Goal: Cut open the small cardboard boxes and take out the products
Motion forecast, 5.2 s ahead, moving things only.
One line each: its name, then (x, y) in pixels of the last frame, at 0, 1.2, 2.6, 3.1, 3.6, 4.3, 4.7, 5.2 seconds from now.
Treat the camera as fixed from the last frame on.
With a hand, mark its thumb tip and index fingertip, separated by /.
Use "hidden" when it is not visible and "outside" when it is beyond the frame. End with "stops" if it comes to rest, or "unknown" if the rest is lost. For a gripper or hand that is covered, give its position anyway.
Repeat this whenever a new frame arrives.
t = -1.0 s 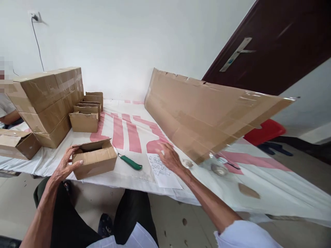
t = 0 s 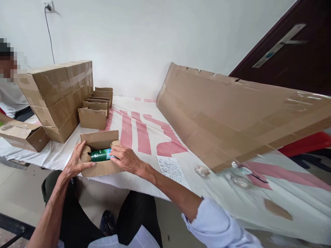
small brown cardboard box: (100, 155) (104, 162) stops
green round canister: (101, 155) (99, 143) (99, 122) (104, 118) (101, 119) (103, 118) (108, 103) (102, 107)
left hand: (94, 162)/(86, 141) (94, 167)/(85, 139) (76, 115)/(80, 117) (92, 130)/(90, 124) (98, 129)/(94, 122) unknown
right hand: (111, 157)/(110, 158) (104, 150)/(101, 132) (120, 133)/(113, 115) (114, 125)/(107, 112) (104, 123)/(100, 120) (108, 120)/(101, 114) (117, 108)/(107, 95) (109, 121)/(110, 98)

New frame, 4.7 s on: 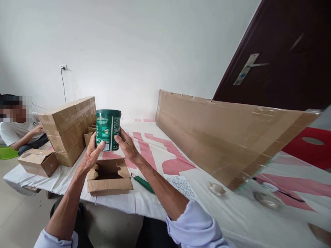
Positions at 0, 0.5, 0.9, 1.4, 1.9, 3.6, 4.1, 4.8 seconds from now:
small brown cardboard box: (109, 177) (109, 177) (111, 178) (112, 179) (113, 179) (96, 145) (100, 139) (100, 141)
green round canister: (108, 130) (104, 133) (89, 136) (94, 146) hidden (106, 130) stops
left hand: (105, 140)/(103, 132) (111, 150)/(102, 135) (94, 148)/(85, 138) (97, 158)/(88, 150) unknown
right hand: (114, 134)/(108, 124) (110, 143)/(111, 126) (119, 163)/(119, 155) (123, 163)/(121, 164) (124, 161)/(122, 164) (145, 187)/(142, 180) (145, 188)/(142, 181) (145, 190)/(142, 183)

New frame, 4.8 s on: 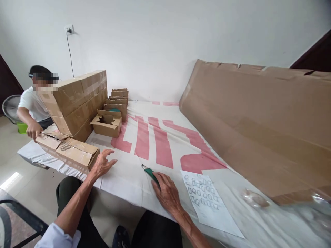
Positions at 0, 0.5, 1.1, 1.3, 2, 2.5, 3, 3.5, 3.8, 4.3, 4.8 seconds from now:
small cardboard box with torn patch: (78, 154) (78, 154) (78, 154) (99, 163) (112, 175) (116, 177) (119, 175) (114, 176) (110, 179) (115, 179) (115, 179)
left hand: (115, 160)/(115, 153) (77, 162)/(76, 159) (88, 160)/(81, 154) (85, 148)/(80, 142) (99, 173)/(97, 158) (100, 180)/(98, 153) (101, 184)/(102, 157) (110, 190)/(102, 157) (120, 190)/(111, 156) (125, 190)/(116, 158) (125, 189)/(117, 157)
right hand: (154, 180)/(150, 173) (154, 181)/(151, 173) (155, 181)/(151, 173) (155, 180)/(151, 173) (155, 181)/(152, 174) (155, 180)/(152, 174) (156, 181)/(152, 174) (156, 171)/(153, 165) (120, 174)/(116, 171) (120, 172)/(120, 173) (120, 173)/(120, 172)

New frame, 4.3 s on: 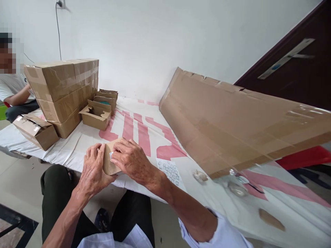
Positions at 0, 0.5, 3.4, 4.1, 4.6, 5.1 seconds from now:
small cardboard box with torn patch: (111, 158) (111, 158) (105, 153) (106, 157) (106, 158) (106, 160)
left hand: (114, 172)/(109, 143) (114, 172)/(109, 143) (85, 161)/(80, 143) (86, 163)/(87, 151) (87, 165)/(89, 153) (92, 162)/(93, 153)
right hand: (111, 157)/(111, 158) (111, 158)/(111, 157) (188, 177)/(181, 175) (132, 162)/(127, 156) (123, 161)/(120, 157) (122, 163)/(122, 161)

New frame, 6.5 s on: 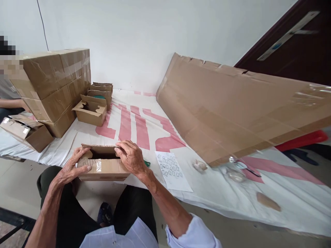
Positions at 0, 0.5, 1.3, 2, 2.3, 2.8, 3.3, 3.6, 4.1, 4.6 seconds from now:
small cardboard box with torn patch: (102, 163) (103, 162) (101, 158) stops
left hand: (90, 166)/(92, 149) (90, 164)/(91, 149) (88, 160)/(89, 147) (90, 154)/(91, 141) (90, 154)/(91, 142) (90, 155)/(87, 143) stops
right hand: (116, 148)/(114, 148) (120, 147)/(114, 144) (141, 131)/(136, 135) (173, 170)/(170, 173) (172, 170)/(170, 173) (175, 168)/(171, 170) (171, 170)/(169, 173) (168, 172)/(167, 176) (169, 176)/(166, 177) (174, 174)/(169, 176)

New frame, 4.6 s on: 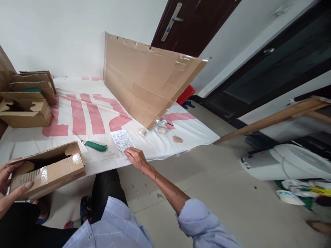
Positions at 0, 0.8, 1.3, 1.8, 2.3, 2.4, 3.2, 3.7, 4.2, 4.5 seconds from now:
small cardboard box with torn patch: (48, 171) (47, 171) (47, 172) (50, 173) (49, 175) (48, 176) (52, 189) (57, 187) (56, 179) (61, 171)
yellow snack box: hidden hidden hidden hidden hidden hidden (54, 190) (58, 185) (44, 156) (44, 141)
left hand: (28, 179)/(25, 163) (29, 179)/(25, 163) (29, 179)/(25, 163) (31, 183)/(27, 166) (4, 183)/(25, 167) (7, 183)/(25, 167) (38, 212)/(31, 167) (38, 214)/(31, 167) (38, 187)/(23, 151) (45, 178)/(31, 145)
right hand: (126, 152)/(123, 156) (124, 152)/(121, 154) (123, 156)/(120, 157) (124, 155)/(121, 158) (74, 170)/(70, 157) (72, 173)/(67, 165) (70, 207)/(73, 206) (67, 187)/(67, 181) (54, 155)/(49, 140) (52, 138)/(51, 126)

